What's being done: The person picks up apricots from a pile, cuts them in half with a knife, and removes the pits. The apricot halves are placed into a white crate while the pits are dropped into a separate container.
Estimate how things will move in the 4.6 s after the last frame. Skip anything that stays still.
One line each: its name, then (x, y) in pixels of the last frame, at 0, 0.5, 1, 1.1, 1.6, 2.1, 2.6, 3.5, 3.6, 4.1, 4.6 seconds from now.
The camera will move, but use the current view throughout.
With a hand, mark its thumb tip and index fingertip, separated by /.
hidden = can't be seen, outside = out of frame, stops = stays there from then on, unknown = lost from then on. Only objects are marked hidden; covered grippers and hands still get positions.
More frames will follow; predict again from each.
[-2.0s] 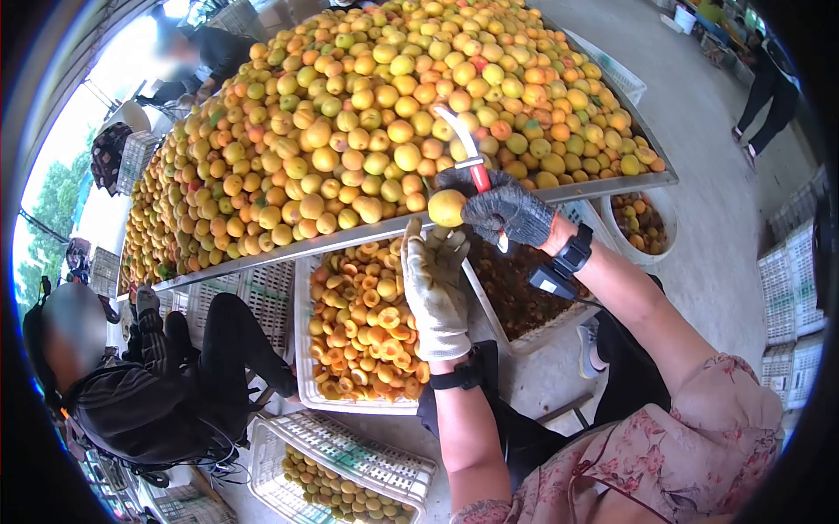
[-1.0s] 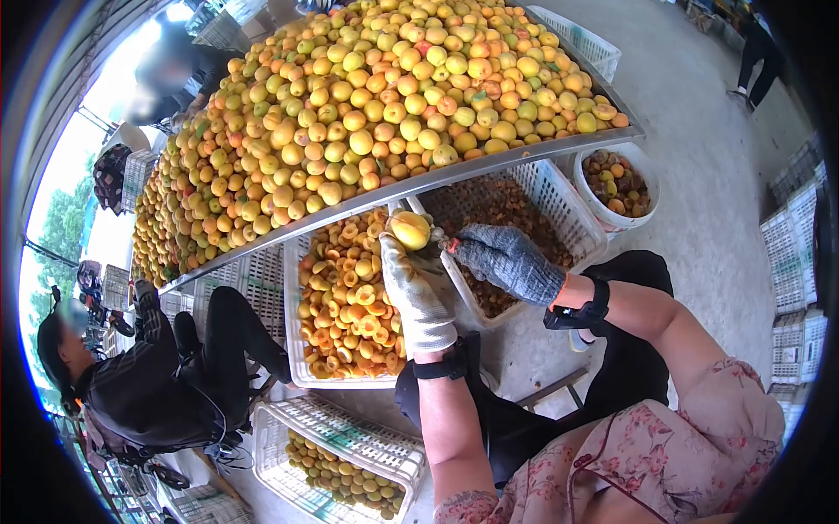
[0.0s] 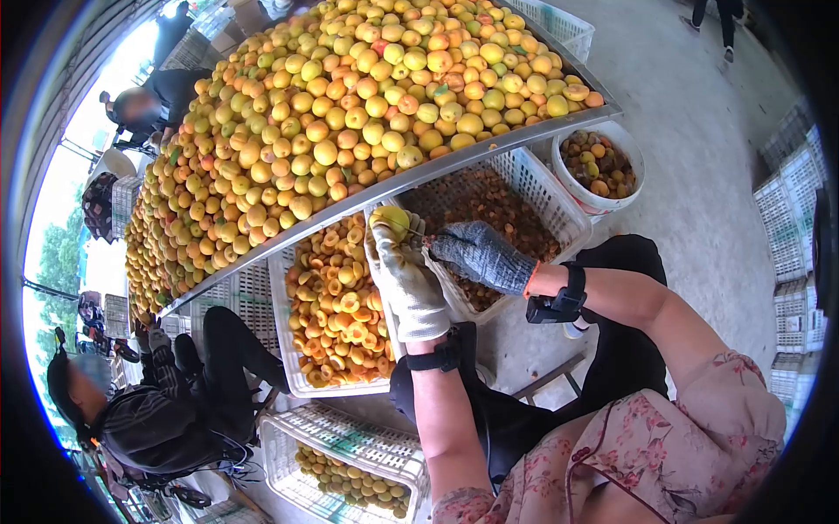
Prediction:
red-handled curved knife: (422, 241) (424, 243) (422, 246) (424, 253) (433, 186) (388, 220) (416, 175) (408, 174) (412, 171) (426, 151) (427, 152)
yellow apricot: (389, 223) (400, 232) (385, 231) (372, 236) (422, 221) (401, 250) (379, 279) (386, 279) (398, 270) (424, 264) (416, 269)
left hand: (367, 234)/(387, 214) (397, 234)/(402, 219) (350, 248)/(384, 223) (340, 251)/(373, 223) (431, 221)/(412, 208) (386, 250)/(404, 230) (336, 277)/(382, 257) (368, 272)/(383, 255) (370, 266)/(393, 251) (384, 262)/(410, 238) (378, 254)/(406, 250)
right hand: (433, 243)/(433, 252) (433, 245)/(438, 251) (432, 254)/(434, 247) (434, 259)/(439, 253) (431, 197)/(424, 207) (388, 239)/(406, 227) (413, 213)/(399, 193) (397, 171)/(393, 205) (406, 168)/(394, 203) (416, 162)/(405, 183) (423, 153)/(413, 184)

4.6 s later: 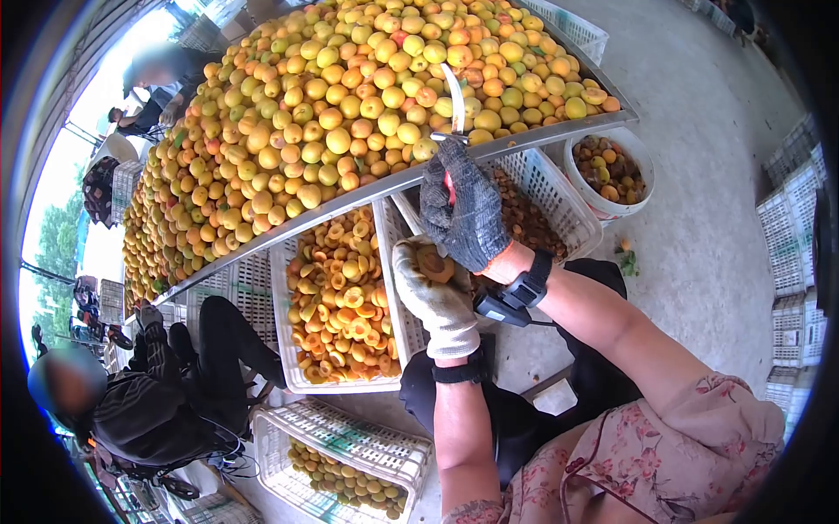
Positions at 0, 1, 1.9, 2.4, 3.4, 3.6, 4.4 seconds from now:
red-handled curved knife: (455, 141) (474, 123) (481, 134) (381, 121) (360, 198) (374, 190) (414, 233)
yellow apricot: (434, 263) (445, 240) (439, 227) hidden hidden hidden hidden
yellow apricot: hidden hidden hidden hidden (339, 211) (339, 213) (383, 225)
left hand: (395, 246)/(425, 243) (406, 233)/(431, 217) (447, 208)/(455, 218) (352, 247)/(326, 249) (325, 222)/(325, 200) (322, 232)/(329, 202) (371, 239)/(374, 210)
right hand: (451, 142)/(439, 173) (471, 133)/(455, 152) (477, 127)/(468, 151) (382, 135)/(393, 127) (357, 222)/(365, 188) (381, 207)/(380, 200) (420, 241)/(418, 247)

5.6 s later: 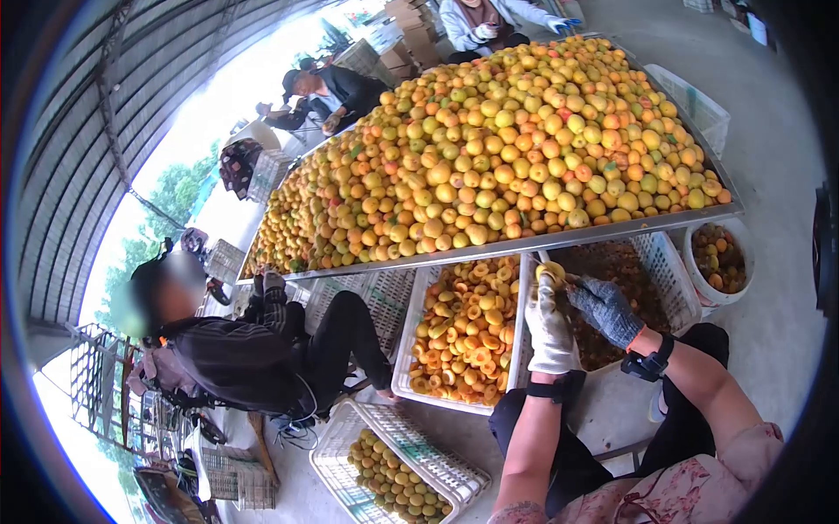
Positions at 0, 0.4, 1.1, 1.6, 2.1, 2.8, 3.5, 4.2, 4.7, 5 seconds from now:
red-handled curved knife: (566, 283) (564, 289) (582, 267) (588, 253) (570, 274) (605, 236) (587, 247) (627, 226) (619, 229) (618, 232)
yellow apricot: (551, 275) (547, 276) (540, 278) hidden hidden (600, 274) (543, 303) (582, 304) stops
left hand: (547, 276)/(556, 262) (544, 275)/(552, 258) (520, 281)/(535, 267) (574, 280)/(569, 274) (562, 287)/(574, 279) (488, 301)/(522, 286) (545, 290)/(547, 289) (548, 287)/(584, 290) (556, 288)/(572, 286) (560, 286)/(573, 273)
right hand: (572, 290)/(568, 293) (570, 296)/(567, 288) (583, 288)/(578, 283) (578, 260)/(573, 264) (566, 287)/(575, 271) (603, 250)/(590, 251) (581, 244)/(571, 248) (604, 231)/(597, 236) (600, 237)/(591, 240) (599, 235)/(596, 243)

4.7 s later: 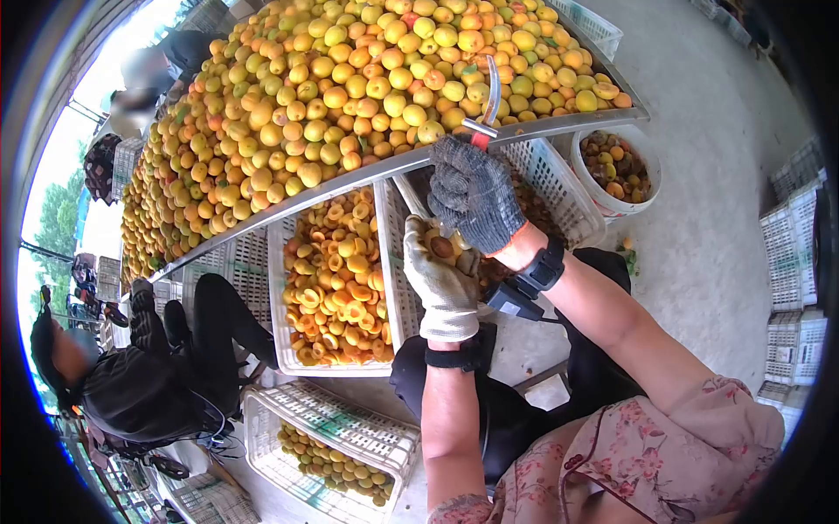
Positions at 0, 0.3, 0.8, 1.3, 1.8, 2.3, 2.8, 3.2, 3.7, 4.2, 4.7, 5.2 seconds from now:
red-handled curved knife: (482, 134) (482, 138) (527, 123) (555, 107) (530, 112) (530, 96) (468, 159) (469, 151) (474, 68) (475, 69) (475, 65) (488, 56)
yellow apricot: (442, 246) (450, 242) hidden hidden hidden (486, 160) (450, 167) hidden hidden hidden hidden hidden
left hand: (407, 224)/(430, 218) (414, 220)/(430, 201) (467, 183)/(464, 184) (495, 146)/(497, 156) (488, 150)/(474, 157) (495, 148)/(487, 155) (423, 151)/(432, 147) (351, 171)/(348, 185) (340, 190)/(318, 193) (356, 182)/(336, 184) stops
right hand: (455, 148)/(442, 154) (454, 146)/(451, 157) (495, 132)/(485, 134) (534, 110)/(522, 112) (512, 121)/(495, 118) (517, 107)/(501, 107) (466, 178)/(462, 149) (473, 154)/(479, 135) (489, 70)/(481, 45) (485, 73)/(478, 47) (482, 67)/(480, 55) (490, 65)/(491, 42)

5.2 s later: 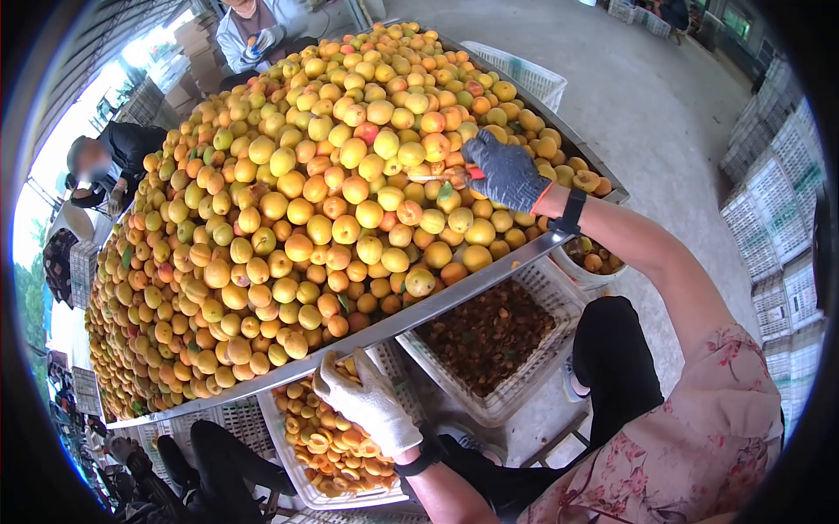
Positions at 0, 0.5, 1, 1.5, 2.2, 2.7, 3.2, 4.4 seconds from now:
red-handled curved knife: (465, 173) (473, 142) (522, 158) (498, 172) (500, 185) (539, 179) (672, 253) (482, 341)
spoiled brownish apricot: (454, 176) (454, 176) (454, 176) (454, 176) (475, 186) (482, 152) (652, 224) hidden
left hand: (356, 356)/(332, 359) (353, 357)/(330, 357) (452, 214)/(434, 213) (474, 178)/(444, 182) (467, 178)/(438, 180) (504, 156)/(488, 155) (651, 240)/(635, 218) (447, 381)/(421, 354)
right hand: (469, 184)/(467, 154) (470, 152)/(471, 133) (530, 172)/(525, 169) (512, 184)/(516, 186) (498, 188)/(507, 202) (543, 187)/(541, 195) (675, 268)/(671, 266) (465, 368)/(455, 332)

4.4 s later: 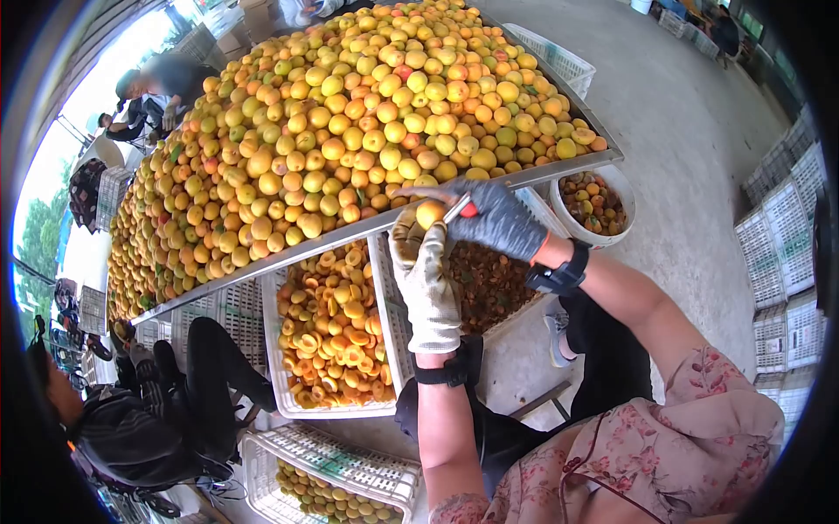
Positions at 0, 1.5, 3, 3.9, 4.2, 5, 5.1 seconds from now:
red-handled curved knife: (460, 207) hidden (453, 229) (513, 177) (502, 192) (482, 203) (479, 208)
orange apricot: (430, 214) (376, 273) (440, 262) (485, 218) (491, 217) (453, 244) (454, 245)
left hand: (426, 231)/(411, 212) (375, 264)/(378, 253) (451, 273)/(430, 246) (477, 250)/(457, 223) (455, 240)/(431, 217) (455, 250)/(448, 242) (456, 253)/(448, 244)
right hand: (443, 226)/(441, 198) (448, 259)/(437, 242) (448, 254)/(444, 253) (507, 197)/(500, 201) (494, 212)/(489, 212) (466, 234)/(464, 224) (469, 236)/(468, 230)

